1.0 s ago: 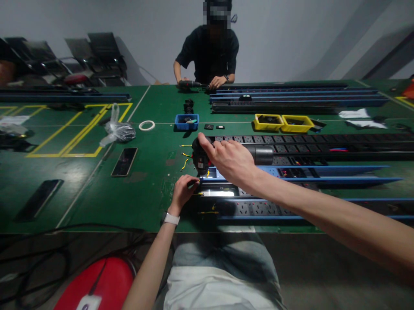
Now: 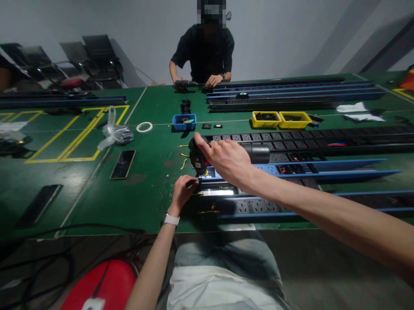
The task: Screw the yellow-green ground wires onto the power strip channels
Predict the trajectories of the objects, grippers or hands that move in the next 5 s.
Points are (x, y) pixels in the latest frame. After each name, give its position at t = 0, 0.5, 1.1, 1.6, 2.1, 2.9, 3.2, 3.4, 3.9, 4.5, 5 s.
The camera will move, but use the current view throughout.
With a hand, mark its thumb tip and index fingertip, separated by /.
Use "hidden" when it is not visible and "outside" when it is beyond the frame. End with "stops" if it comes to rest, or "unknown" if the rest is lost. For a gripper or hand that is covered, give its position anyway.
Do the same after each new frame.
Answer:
black cordless drill: (214, 153) (213, 155) (213, 151) (208, 150) (204, 151) (211, 145) (213, 146) (218, 144) (208, 148) (208, 150) (213, 148)
right hand: (212, 153)/(194, 136) (212, 152)/(193, 136) (218, 157)/(196, 127) (220, 162)/(209, 158) (216, 163)/(211, 161) (214, 141)/(209, 137) (215, 143)/(208, 138) (219, 144)/(214, 140) (207, 145)/(202, 144) (208, 145)/(205, 145) (214, 143)/(211, 144)

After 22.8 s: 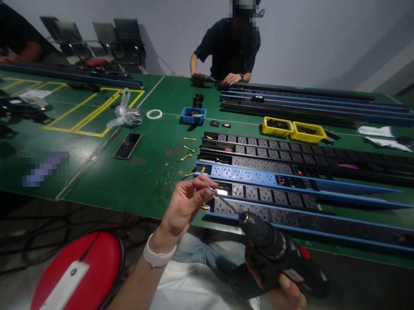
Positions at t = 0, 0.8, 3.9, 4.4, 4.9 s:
black cordless drill: (278, 254) (258, 238) hidden hidden hidden
yellow-green ground wire: (185, 158) (185, 158) (197, 157) stops
small metal screw: (214, 190) (223, 198) hidden hidden hidden
left hand: (213, 191)/(213, 189) (223, 198)/(220, 194) (197, 158)/(199, 160) stops
right hand: (278, 274)/(262, 244) (249, 237)/(251, 246) unknown

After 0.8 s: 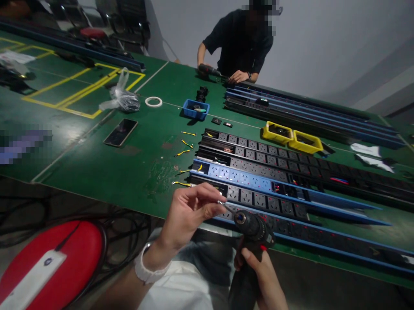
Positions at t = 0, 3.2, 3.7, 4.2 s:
yellow-green ground wire: (184, 152) (195, 154) stops
left hand: (226, 208)/(223, 203) (195, 155)/(197, 157) stops

